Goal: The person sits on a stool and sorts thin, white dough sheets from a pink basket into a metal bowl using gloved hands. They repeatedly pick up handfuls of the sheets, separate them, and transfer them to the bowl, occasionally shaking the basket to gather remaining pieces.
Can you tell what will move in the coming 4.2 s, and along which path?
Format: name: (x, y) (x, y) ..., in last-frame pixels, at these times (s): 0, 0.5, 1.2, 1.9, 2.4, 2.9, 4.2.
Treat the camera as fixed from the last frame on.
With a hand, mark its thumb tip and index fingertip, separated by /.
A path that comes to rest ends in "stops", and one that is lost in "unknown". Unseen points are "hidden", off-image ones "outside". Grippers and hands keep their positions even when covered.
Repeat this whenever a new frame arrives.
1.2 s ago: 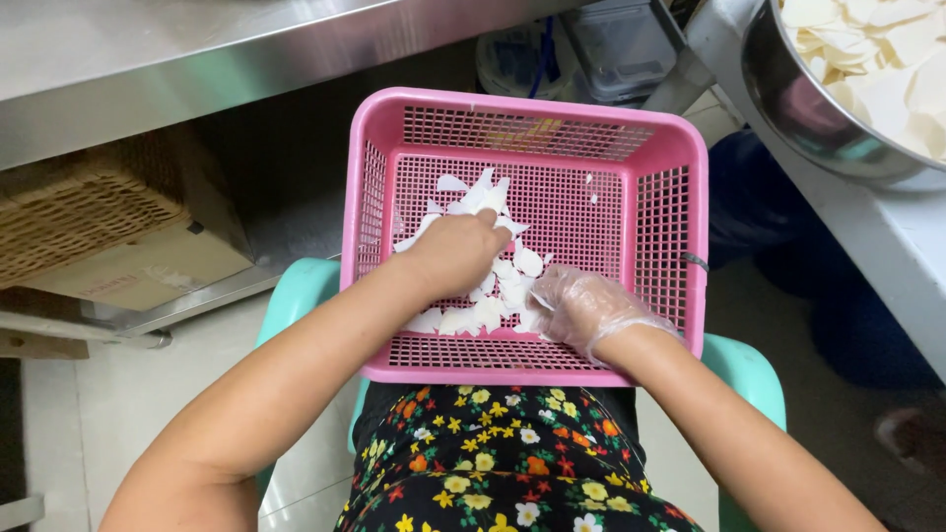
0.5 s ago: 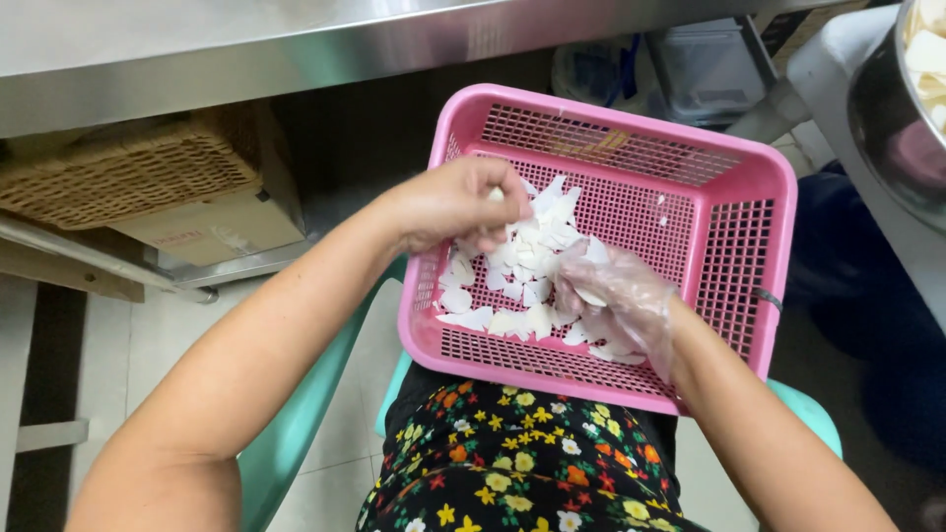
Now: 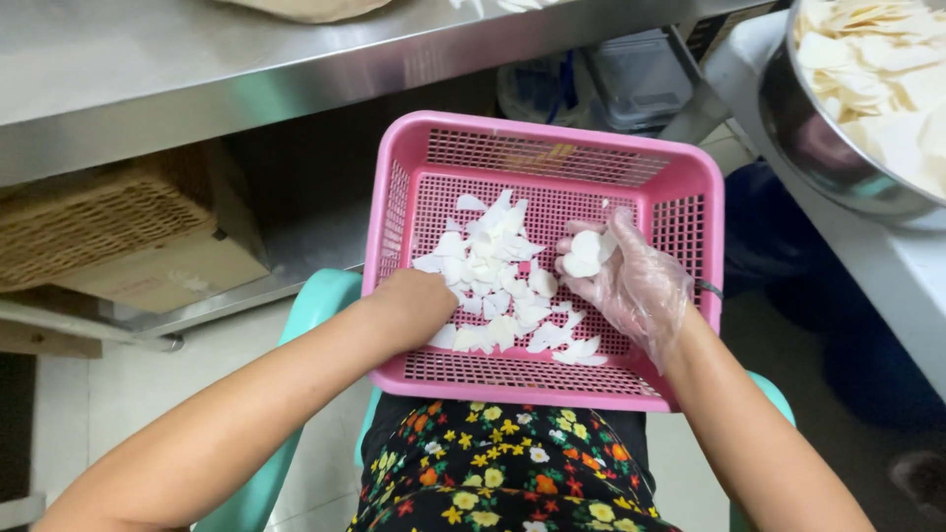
pink plastic basket: (541, 262) (541, 262) (541, 262) (539, 285) (636, 16) outside hidden
handful of white dough sheets: (585, 254) (562, 255) (582, 246) hidden hidden hidden hidden
pile of small white dough scraps: (495, 281) (495, 281) (495, 281) (490, 293) (557, 67) outside outside
left hand: (435, 309)/(433, 313) (568, 276)/(576, 256) (520, 200)/(548, 157) (409, 227)/(418, 204) outside outside outside
right hand: (613, 212)/(566, 224) (609, 211)/(545, 217) (639, 210)/(592, 200) outside outside outside unknown

